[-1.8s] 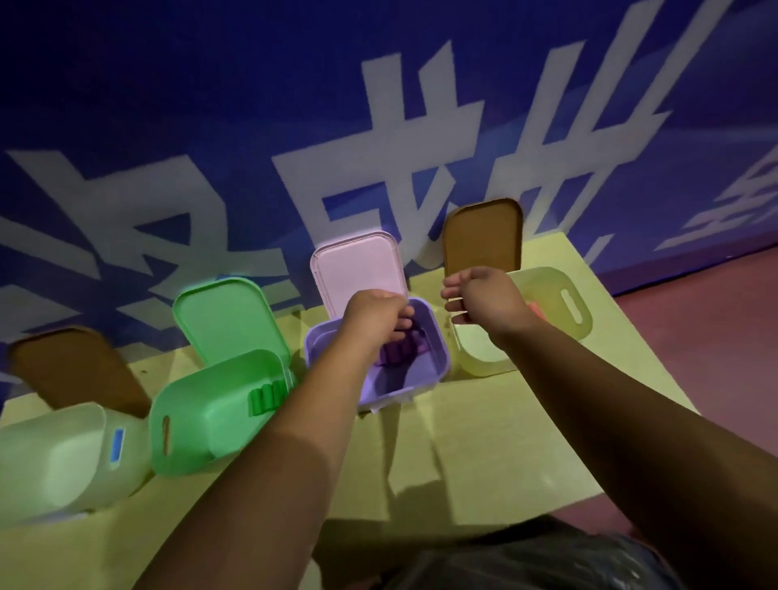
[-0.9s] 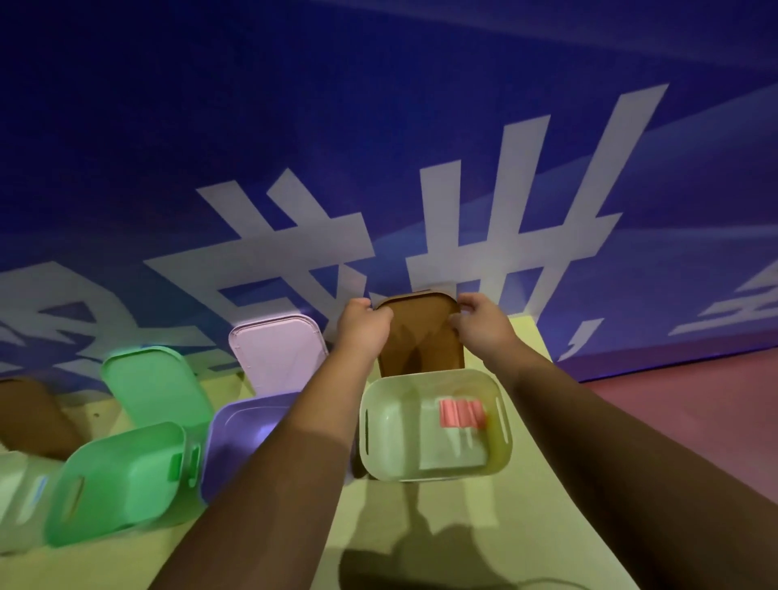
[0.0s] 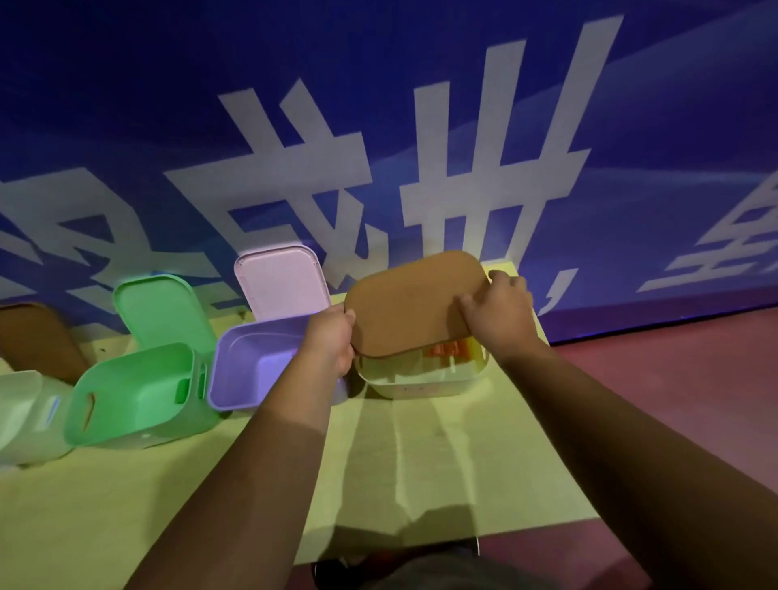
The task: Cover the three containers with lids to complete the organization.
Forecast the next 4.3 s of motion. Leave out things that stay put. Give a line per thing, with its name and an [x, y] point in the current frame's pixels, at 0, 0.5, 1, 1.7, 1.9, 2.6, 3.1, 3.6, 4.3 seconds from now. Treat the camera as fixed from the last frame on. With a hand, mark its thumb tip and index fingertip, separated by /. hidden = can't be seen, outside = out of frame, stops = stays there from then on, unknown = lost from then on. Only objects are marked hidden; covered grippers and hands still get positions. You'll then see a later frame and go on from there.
brown lid: [417, 304] [422, 337] [420, 338] [423, 336] [425, 334] [450, 328] stops
pink lid: [283, 285] [283, 285] [283, 285] [283, 285] [283, 285] [283, 285] [265, 284] [261, 298] [274, 356]
left hand: [352, 320]/[366, 306] [364, 341]/[359, 338] [363, 337]/[351, 331] [390, 363]/[349, 318] [391, 360]/[348, 314] [292, 295]/[292, 293] [240, 251]/[251, 272] [205, 322]/[210, 311] [210, 383]/[215, 384]
right hand: [464, 293]/[489, 279] [465, 330]/[486, 323] [451, 346]/[478, 329] [449, 341]/[492, 309] [449, 337]/[492, 305] [321, 282]/[333, 271] [284, 275]/[284, 283] [294, 293]/[323, 279] [302, 360]/[337, 341]

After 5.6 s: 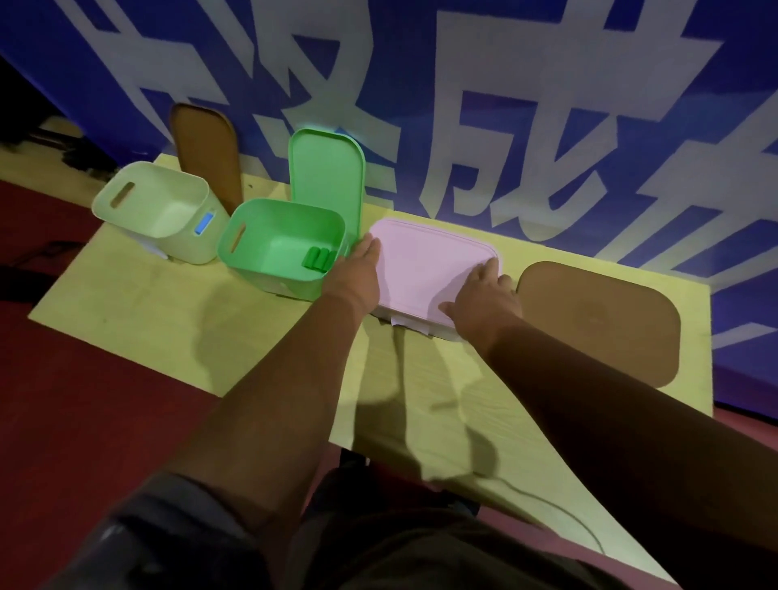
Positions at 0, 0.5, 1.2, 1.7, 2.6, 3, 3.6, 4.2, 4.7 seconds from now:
pink lid: [429, 270] [462, 283] stops
green lid: [327, 176] [327, 176] [327, 176] [320, 176] [268, 179] [275, 223] [279, 234] [280, 240] [276, 229]
left hand: [352, 283]/[376, 237] [353, 251]/[371, 234] [270, 190]/[284, 190] [238, 186]/[249, 185] [230, 186]/[236, 176] [225, 220]/[235, 218] [236, 227]/[234, 228] [240, 237]/[234, 233] [209, 196]/[221, 192]
right hand: [445, 301]/[488, 263] [430, 291]/[457, 267] [337, 193]/[348, 198] [353, 185]/[354, 192] [314, 178]/[328, 170] [316, 219]/[341, 213] [313, 233]/[341, 225] [315, 244]/[346, 229] [268, 187]/[295, 186]

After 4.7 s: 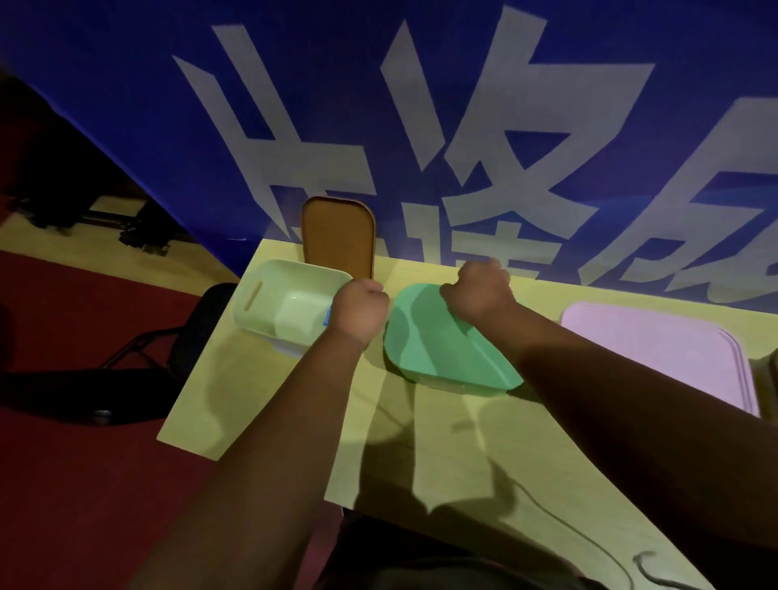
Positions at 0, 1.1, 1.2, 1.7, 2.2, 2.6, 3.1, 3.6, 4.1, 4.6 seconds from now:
brown lid: [338, 237] [323, 234] [315, 232] [310, 269] [305, 299] [299, 303] [302, 302] [303, 301] stops
left hand: [380, 300]/[384, 291] [307, 182]/[310, 211] [304, 190]/[309, 213] [248, 262]/[258, 262] [243, 293]/[248, 293] [236, 294]/[242, 301] [241, 292]/[243, 293] [246, 291]/[258, 255] [258, 267]/[265, 255] [260, 269]/[266, 259]
right hand: [444, 283]/[464, 276] [342, 226]/[341, 230] [322, 227]/[321, 225] [337, 261]/[367, 256] [333, 296]/[359, 289] [329, 300]/[353, 293] [340, 305]/[355, 292] [326, 302]/[351, 277] [325, 305]/[344, 265] [341, 278]/[351, 273]

